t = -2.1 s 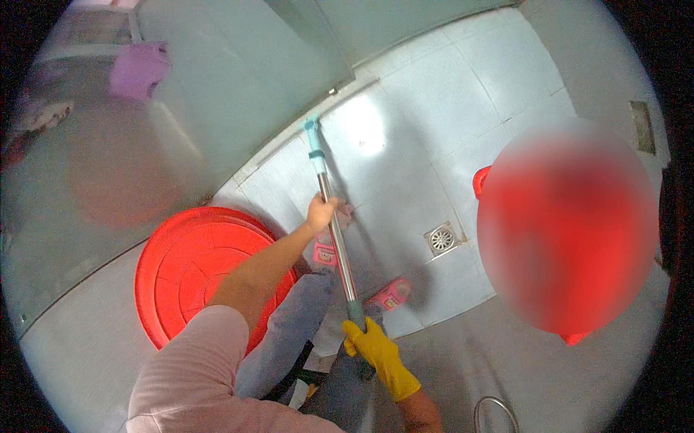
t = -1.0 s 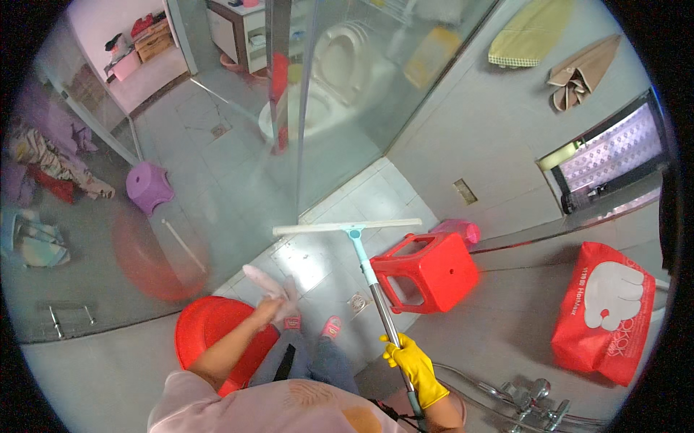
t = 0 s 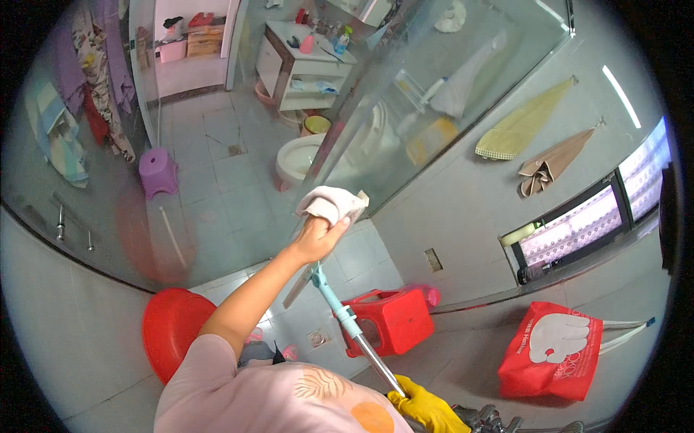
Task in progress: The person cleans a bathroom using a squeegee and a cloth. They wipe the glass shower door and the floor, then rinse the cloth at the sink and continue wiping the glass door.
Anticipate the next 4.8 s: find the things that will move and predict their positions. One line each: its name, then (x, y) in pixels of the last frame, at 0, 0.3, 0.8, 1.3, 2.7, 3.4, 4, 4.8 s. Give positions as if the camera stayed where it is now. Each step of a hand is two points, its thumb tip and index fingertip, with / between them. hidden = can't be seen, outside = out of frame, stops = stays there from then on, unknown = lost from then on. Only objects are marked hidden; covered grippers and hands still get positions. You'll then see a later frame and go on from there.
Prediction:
long-handled teal and steel squeegee: (359, 339) (353, 347) (383, 330) (401, 321) (393, 284) (515, 170) (546, 94) (542, 102)
pale pink cloth: (331, 202) (350, 210) (292, 247) (255, 272) (293, 313) (497, 228) (533, 159) (527, 153)
left hand: (344, 220)/(349, 203) (356, 223)/(361, 205) (302, 260)/(310, 244) (239, 250)/(253, 247) (327, 306)/(323, 290) (517, 171)/(518, 179) (546, 85)/(549, 97) (544, 95)/(542, 104)
right hand: (393, 395)/(393, 378) (389, 399)/(388, 383) (410, 397)/(407, 382) (425, 389)/(415, 374) (409, 346)/(404, 338) (547, 253)/(542, 234) (597, 192)/(595, 178) (585, 181)/(583, 174)

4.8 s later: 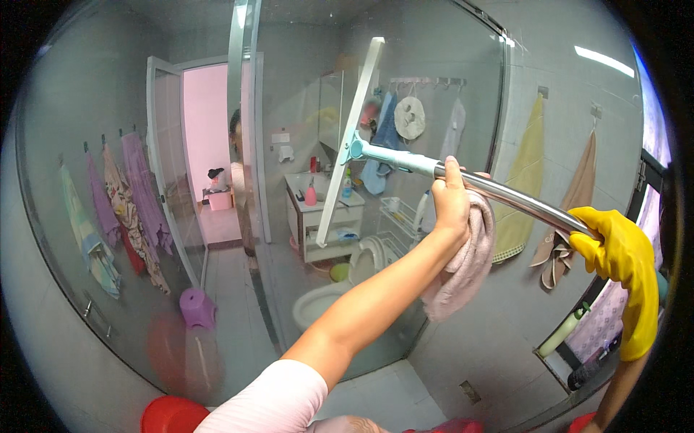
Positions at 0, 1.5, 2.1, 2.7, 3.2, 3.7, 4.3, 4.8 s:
long-handled teal and steel squeegee: (438, 170) (405, 18) (449, 219) (502, 219) (489, 100) (486, 76) (520, 99) (546, 164)
pale pink cloth: (463, 258) (429, 142) (452, 292) (499, 300) (510, 202) (493, 202) (510, 241) (538, 299)
left hand: (447, 155)/(462, 168) (368, 3)/(399, 14) (457, 213)/(459, 232) (518, 214)/(521, 234) (495, 85)/(514, 107) (519, 92)/(521, 103) (545, 165)/(538, 164) (567, 198)/(563, 220)
right hand: (576, 241)/(573, 228) (572, 58)/(576, 59) (529, 295)/(522, 304) (574, 352)/(585, 333) (645, 237)/(651, 225) (597, 264)/(599, 254) (545, 294)/(542, 281) (605, 297)/(584, 297)

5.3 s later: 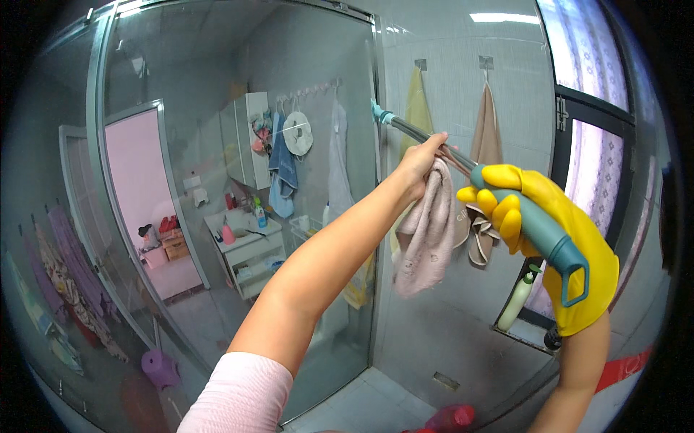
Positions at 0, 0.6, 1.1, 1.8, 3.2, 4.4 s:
long-handled teal and steel squeegee: (403, 126) (414, 86) (323, 109) (298, 309) (382, 199) (390, 187)
pale pink cloth: (428, 229) (414, 181) (345, 273) (337, 414) (389, 276) (410, 275)
left hand: (443, 131)/(451, 149) (411, 66)/(417, 83) (360, 177)/(361, 176) (353, 379)/(352, 376) (402, 208)/(402, 217) (416, 206)/(417, 214)
right hand: (519, 204)/(504, 180) (527, 106)/(509, 77) (382, 297)/(399, 253) (370, 428)/(377, 405) (416, 309)/(412, 300) (451, 315)/(443, 301)

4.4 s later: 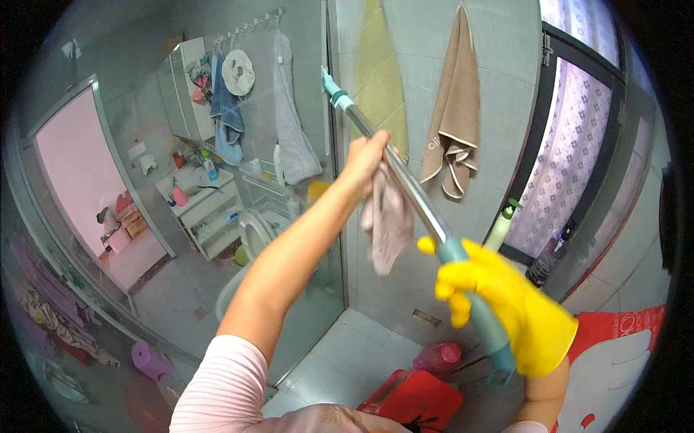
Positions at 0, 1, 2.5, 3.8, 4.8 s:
long-handled teal and steel squeegee: (355, 113) (297, 314) (338, 266) (296, 371) (226, 344)
pale pink cloth: (387, 216) (328, 356) (349, 313) (334, 387) (290, 365)
left hand: (387, 134)/(389, 144) (332, 338)/(330, 336) (353, 293)/(352, 295) (328, 365)/(328, 366) (266, 337)/(269, 339)
right hand: (452, 274)/(435, 252) (372, 391)/(375, 376) (362, 376)/(367, 370) (414, 363)/(413, 357) (403, 355)/(390, 334)

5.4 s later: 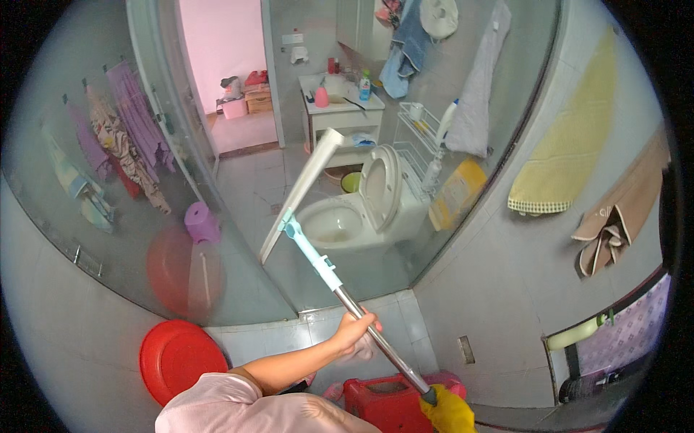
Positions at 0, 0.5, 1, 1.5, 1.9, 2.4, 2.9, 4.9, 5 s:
long-handled teal and steel squeegee: (339, 291) (354, 317) (369, 324) (400, 335) (419, 329) (412, 300) (404, 293) (328, 353) (327, 352)
pale pink cloth: (360, 346) (361, 355) (366, 352) (391, 367) (400, 361) (398, 330) (395, 319) (350, 370) (350, 370)
left hand: (374, 316)/(371, 319) (373, 335)/(373, 341) (375, 339)/(373, 343) (412, 355)/(410, 359) (416, 352)/(412, 350) (406, 320)/(400, 317) (401, 310)/(396, 307) (340, 369)/(340, 371) (340, 367)/(340, 369)
right hand: (426, 400)/(431, 389) (395, 401)/(400, 401) (385, 398)/(389, 397) (406, 421)/(403, 419) (392, 402)/(388, 399) (382, 365)/(381, 365) (361, 351)/(360, 353) (360, 424)/(363, 418) (360, 423)/(363, 417)

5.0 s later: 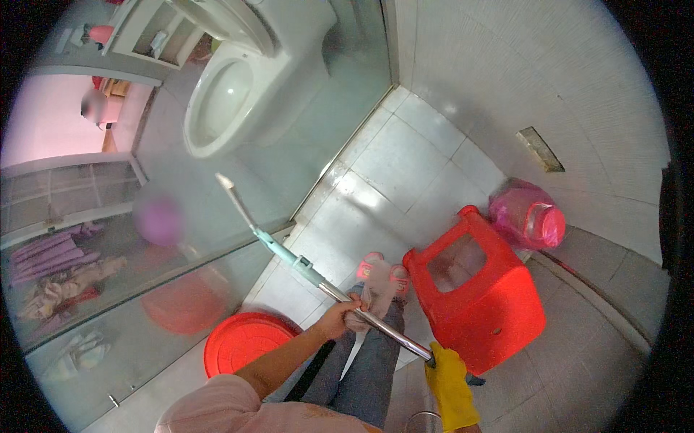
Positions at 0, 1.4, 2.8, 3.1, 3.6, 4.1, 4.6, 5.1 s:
long-handled teal and steel squeegee: (326, 287) (353, 224) (331, 216) (336, 210) (341, 195) (361, 160) (365, 165) (421, 226)
pale pink cloth: (374, 294) (381, 248) (368, 249) (358, 233) (365, 233) (374, 189) (392, 194) (343, 318)
left hand: (357, 302)/(359, 304) (383, 230)/(385, 242) (346, 231)/(347, 242) (347, 218)/(348, 226) (356, 216)/(358, 227) (372, 171)/(375, 177) (380, 188)/(383, 196) (335, 315)/(346, 312)
right hand: (432, 362)/(435, 349) (447, 319)/(453, 313) (395, 331)/(405, 318) (371, 298)/(379, 295) (380, 273)/(374, 274) (409, 207)/(400, 193) (402, 233)/(400, 225) (424, 324)/(421, 323)

